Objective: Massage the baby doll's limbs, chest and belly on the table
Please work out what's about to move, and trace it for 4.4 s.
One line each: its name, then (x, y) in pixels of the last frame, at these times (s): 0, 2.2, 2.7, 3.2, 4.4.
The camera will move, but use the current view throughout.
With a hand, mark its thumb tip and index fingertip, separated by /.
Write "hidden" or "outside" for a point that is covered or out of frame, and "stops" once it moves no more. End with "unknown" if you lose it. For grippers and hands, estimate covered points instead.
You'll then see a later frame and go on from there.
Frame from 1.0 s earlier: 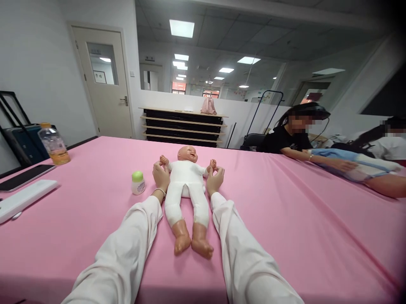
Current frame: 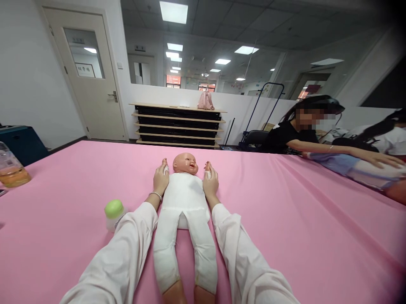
left hand: (167, 170)/(168, 162) (155, 173)/(142, 168) (165, 177)/(164, 162) (170, 179)/(179, 170) unknown
right hand: (208, 172)/(209, 164) (219, 178)/(231, 175) (195, 182)/(194, 171) (192, 185)/(186, 175) (206, 179)/(210, 169)

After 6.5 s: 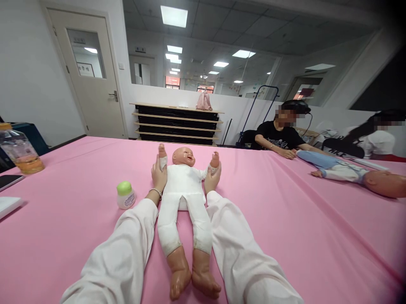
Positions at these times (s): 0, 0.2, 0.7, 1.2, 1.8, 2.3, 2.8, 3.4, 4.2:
left hand: (164, 165)/(156, 155) (171, 168)/(170, 157) (171, 169)/(179, 161) (161, 167)/(150, 160) (165, 165)/(156, 154) (172, 170)/(179, 161) (155, 166)/(144, 162) (169, 168)/(173, 158) (156, 167)/(143, 163)
right hand: (211, 168)/(220, 162) (201, 170)/(201, 159) (195, 173)/(188, 165) (212, 166)/(214, 161) (201, 169)/(203, 159) (193, 172)/(185, 167) (220, 173)/(226, 173) (195, 174)/(188, 166) (207, 166)/(210, 161)

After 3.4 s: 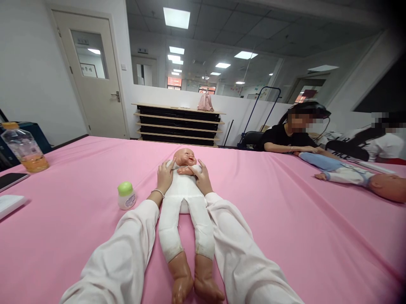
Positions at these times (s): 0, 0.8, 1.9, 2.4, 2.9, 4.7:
left hand: (171, 169)/(175, 158) (157, 168)/(144, 163) (159, 168)/(150, 160) (147, 170)/(128, 171) unknown
right hand: (196, 175)/(190, 167) (209, 167)/(212, 162) (209, 169)/(211, 161) (216, 171)/(221, 167) (212, 206)/(212, 195) outside/(208, 267)

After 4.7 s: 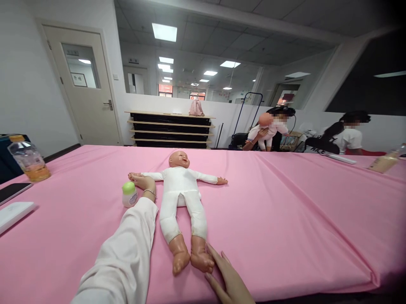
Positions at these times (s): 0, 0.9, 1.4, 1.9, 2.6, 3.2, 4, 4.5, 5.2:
left hand: (139, 176)/(130, 173) (156, 170)/(152, 168) (151, 173)/(150, 169) unknown
right hand: (207, 271)/(203, 244) (204, 269)/(208, 246) (216, 287)/(219, 246) (230, 269)/(220, 239) (208, 190)/(203, 185) (201, 180)/(199, 176) (209, 177)/(205, 174) (220, 176)/(215, 173) (222, 176)/(221, 170)

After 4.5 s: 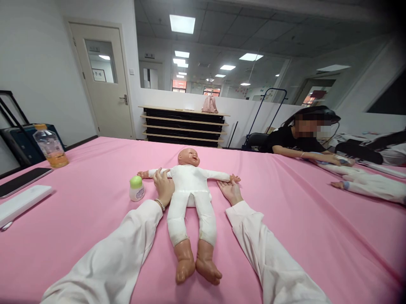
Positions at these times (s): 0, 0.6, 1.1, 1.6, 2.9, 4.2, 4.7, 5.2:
left hand: (167, 179)/(169, 171) (194, 277)/(200, 267) (186, 273)/(192, 267) (180, 273)/(188, 262) (196, 183)/(209, 183) (196, 214)/(197, 212) (208, 273)/(215, 281) unknown
right hand: (232, 179)/(226, 175) (234, 179)/(233, 172) (233, 178)/(233, 173) (236, 177)/(236, 172) (192, 170)/(189, 166) (231, 169)/(230, 165) (232, 172)/(231, 169) (232, 173)/(231, 168)

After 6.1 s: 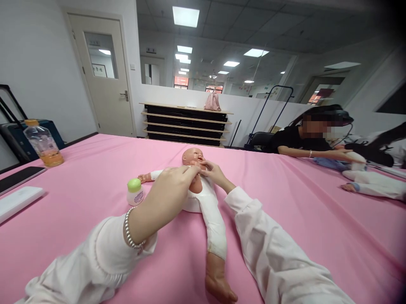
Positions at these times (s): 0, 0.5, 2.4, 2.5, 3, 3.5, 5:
left hand: (186, 179)/(199, 182) (203, 188)/(211, 191) unknown
right hand: (200, 169)/(198, 164) (196, 174)/(193, 170) (236, 172)/(238, 170) (235, 173)/(238, 171) (224, 181)/(221, 178) (234, 256)/(227, 234) (194, 202)/(190, 193)

